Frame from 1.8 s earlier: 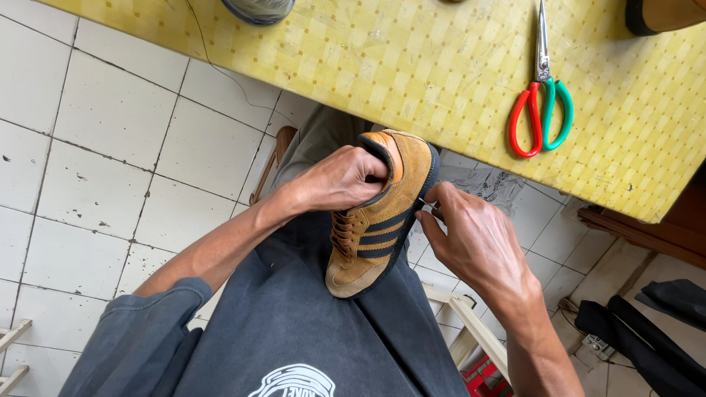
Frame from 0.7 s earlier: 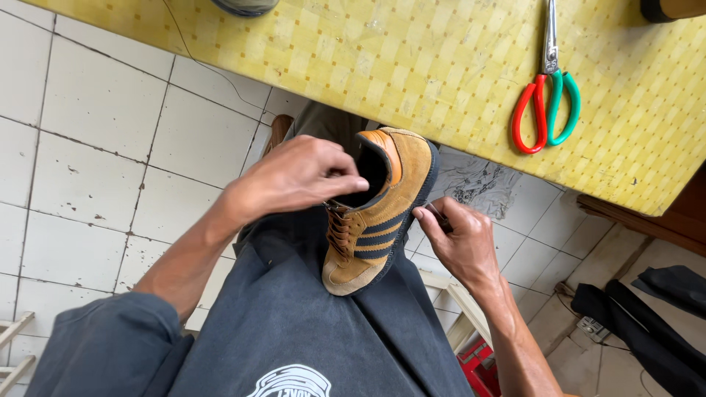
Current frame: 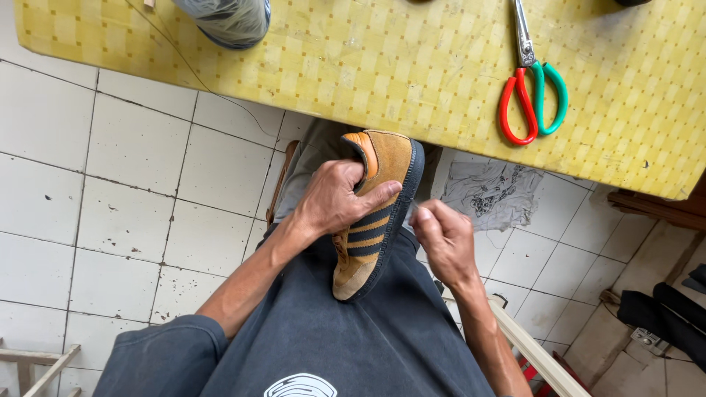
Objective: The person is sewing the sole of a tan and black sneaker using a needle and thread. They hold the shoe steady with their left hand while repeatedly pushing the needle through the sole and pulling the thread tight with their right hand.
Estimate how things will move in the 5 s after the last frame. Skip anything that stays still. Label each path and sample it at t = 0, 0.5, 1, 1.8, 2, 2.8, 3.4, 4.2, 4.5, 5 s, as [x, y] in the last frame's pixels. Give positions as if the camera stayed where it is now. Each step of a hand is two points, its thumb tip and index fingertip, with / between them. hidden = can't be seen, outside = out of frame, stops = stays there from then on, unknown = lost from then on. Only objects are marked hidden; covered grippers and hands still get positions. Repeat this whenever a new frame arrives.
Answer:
tan and black sneaker: [377, 214] [383, 212] [382, 211] [402, 178] [400, 178] [380, 213] [378, 210] [372, 211] [369, 209] [366, 201]
sewing awl needle: [420, 210] [446, 215] [464, 236] [449, 221] [436, 213] [500, 256] [437, 220] [449, 174] [440, 174] [438, 168]
thin dark thread: [226, 97] [428, 197] [435, 198] [238, 111] [231, 106] [467, 225] [443, 196] [460, 161] [410, 180] [408, 188]
left hand: [394, 184]/[348, 198] [402, 191]/[355, 198] [405, 190]/[363, 190] [421, 213]/[379, 217] [420, 213]/[374, 218] [393, 177]/[372, 196] [371, 155]/[344, 189] [298, 122]/[303, 137] [318, 117]/[319, 130] [346, 120]/[353, 123]
right hand: [419, 211]/[409, 226] [450, 209]/[434, 221] [450, 228]/[441, 222] [440, 218]/[448, 221] [422, 216]/[423, 207] [491, 243]/[491, 249] [432, 201]/[419, 194] [415, 171]/[424, 163] [411, 170]/[420, 165] [398, 172]/[408, 163]

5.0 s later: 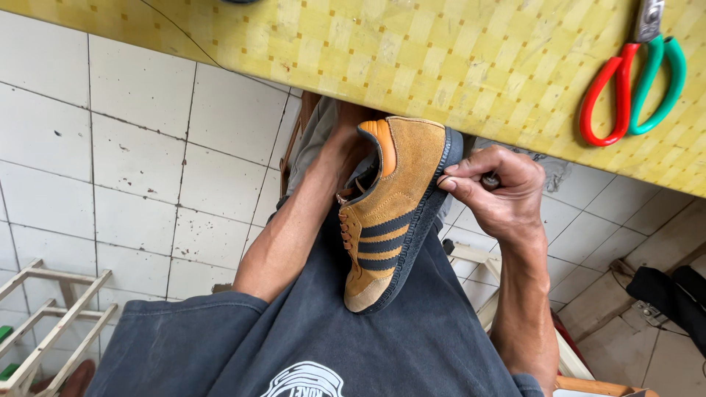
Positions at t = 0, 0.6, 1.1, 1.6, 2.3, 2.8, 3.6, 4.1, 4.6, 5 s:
tan and black sneaker: [395, 210] [393, 245] [399, 241] [399, 231] [400, 226] [402, 229] [411, 205] [412, 206] [412, 228] [417, 250]
sewing awl needle: [489, 181] [484, 180] [522, 241] [518, 251] [463, 217] [467, 217] [460, 211] [470, 221] [498, 226] [498, 227]
thin dark thread: [441, 179] [494, 161] [164, 50] [164, 50] [164, 50] [164, 50] [164, 50] [164, 50] [230, 83] [160, 55]
left hand: [375, 82]/[382, 85] [426, 227]/[387, 216] [426, 219]/[429, 197] [422, 217]/[425, 195] [423, 215]/[428, 196] [431, 216]/[429, 203] [435, 213]/[379, 201] [433, 214]/[382, 202] [354, 192]/[352, 189] [380, 177]/[386, 191]
right hand: [438, 179]/[452, 169] [449, 175]/[462, 168] [486, 221]/[495, 220] [497, 242]/[496, 213] [472, 230]/[459, 209] [473, 240]/[468, 216] [470, 217]/[472, 223] [467, 211]/[460, 220] [477, 218]/[479, 214] [476, 219]/[478, 213]

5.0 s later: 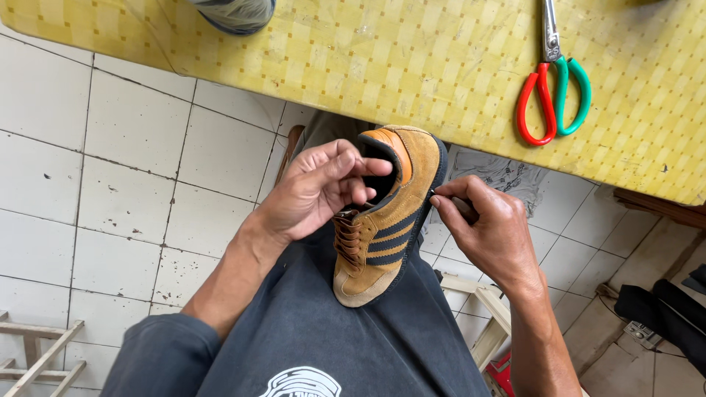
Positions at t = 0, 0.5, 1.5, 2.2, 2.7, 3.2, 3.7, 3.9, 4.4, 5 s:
tan and black sneaker: [388, 218] [387, 218] [390, 216] [380, 211] [377, 208] [385, 171] [378, 217] [371, 211] stops
sewing awl needle: [459, 205] [449, 202] [454, 203] [439, 202] [459, 223] [476, 221] [454, 216] [447, 207] [473, 229] [448, 220]
thin dark thread: [171, 64] [189, 56] [192, 62] [233, 104] [434, 195] [457, 195] [442, 184] [434, 181] [434, 191] [422, 196]
left hand: [353, 156]/[359, 168] [395, 181]/[400, 182] [398, 183]/[399, 191] [337, 138]/[338, 162] [398, 183]/[354, 187] [424, 185]/[413, 183] [405, 173]/[407, 174] [398, 163]/[391, 170] [399, 166]/[346, 178] [390, 166]/[358, 183]
right hand: [440, 201]/[441, 194] [436, 210]/[443, 192] [435, 207]/[450, 190] [416, 206]/[429, 211] [460, 205]/[444, 217] [486, 202]/[464, 211] [462, 190]/[443, 197] [454, 185]/[438, 191] [462, 220]/[460, 221] [431, 210]/[425, 211]

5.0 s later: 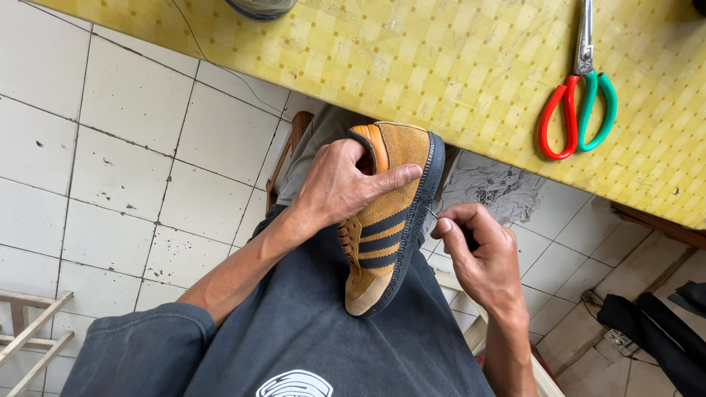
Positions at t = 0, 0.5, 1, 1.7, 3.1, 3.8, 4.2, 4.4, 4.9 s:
sewing awl needle: [461, 232] [496, 251] [491, 302] [463, 235] [471, 184] [466, 178] [469, 188] [503, 222] [494, 237]
thin dark thread: [437, 205] [465, 216] [466, 239] [429, 204] [432, 184] [221, 114] [432, 175] [187, 36] [187, 36]
left hand: [410, 174]/[373, 187] [406, 166]/[363, 187] [403, 181]/[367, 199] [408, 174]/[383, 205] [346, 102]/[356, 106] [302, 141]/[293, 123] [410, 199]/[412, 190] [411, 204]/[418, 183] [415, 203]/[421, 185]
right hand: [444, 220]/[438, 220] [516, 232]/[507, 228] [497, 291]/[496, 290] [461, 196]/[434, 199] [429, 179]/[437, 170] [431, 176]/[435, 167] [436, 175]/[443, 168] [470, 203]/[479, 199] [488, 241]/[494, 215]

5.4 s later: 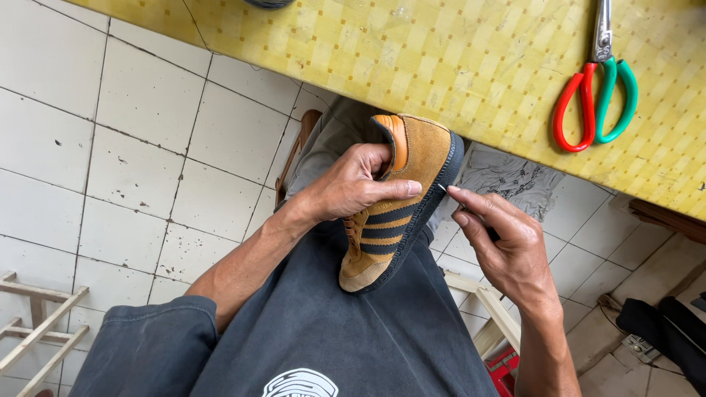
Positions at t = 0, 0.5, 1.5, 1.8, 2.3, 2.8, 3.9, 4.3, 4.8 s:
tan and black sneaker: [397, 206] [397, 206] [405, 189] [405, 185] [405, 204] [406, 199] [418, 189] [405, 249] [391, 238]
sewing awl needle: [459, 198] [458, 196] [455, 193] [456, 192] [468, 204] [471, 200] [470, 248] [478, 243] [452, 250]
thin dark thread: [199, 31] [199, 31] [199, 31] [199, 31] [199, 31] [199, 31] [224, 50] [234, 57] [291, 136]
left hand: [423, 189]/[430, 173] [425, 190]/[429, 174] [425, 193]/[376, 179] [422, 191]/[377, 182] [417, 192]/[408, 192] [415, 202]/[374, 199] [397, 192]/[398, 190] [422, 223]/[454, 218] [401, 221]/[410, 223]
right hand: [458, 215]/[451, 193] [460, 210]/[449, 189] [460, 196]/[459, 198] [456, 194]/[455, 196] [454, 192]/[447, 189] [455, 190]/[461, 186] [454, 234]/[460, 234] [464, 238]/[465, 233] [437, 243]/[440, 236]

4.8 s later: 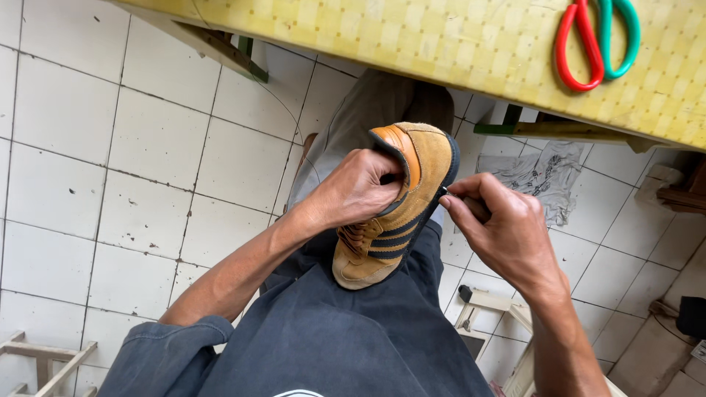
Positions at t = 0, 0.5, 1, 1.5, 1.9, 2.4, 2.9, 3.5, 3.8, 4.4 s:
tan and black sneaker: [399, 204] [394, 208] [406, 211] [423, 195] [431, 163] [415, 158] [425, 163] [419, 161] [412, 153] [409, 160]
sewing awl needle: [468, 204] [448, 197] [470, 210] [473, 192] [485, 165] [473, 162] [467, 168] [467, 171] [480, 178] [485, 189]
thin dark thread: [281, 105] [263, 121] [296, 114] [285, 87] [272, 63] [262, 81] [282, 103] [458, 154] [473, 161] [465, 157]
left hand: [407, 182]/[418, 185] [390, 194]/[387, 193] [407, 196]/[403, 202] [425, 180]/[443, 191] [439, 137]/[453, 148] [337, 95]/[335, 125] [452, 133]/[396, 156] [432, 138]/[405, 154] [422, 118]/[397, 136] [395, 101]/[380, 122]
right hand: [450, 200]/[452, 191] [437, 202]/[450, 190] [441, 205]/[459, 187] [460, 192]/[493, 129] [456, 157]/[479, 112] [447, 154]/[464, 114] [449, 158]/[449, 142] [449, 167]/[448, 151] [474, 180]/[464, 164] [478, 178]/[480, 152]

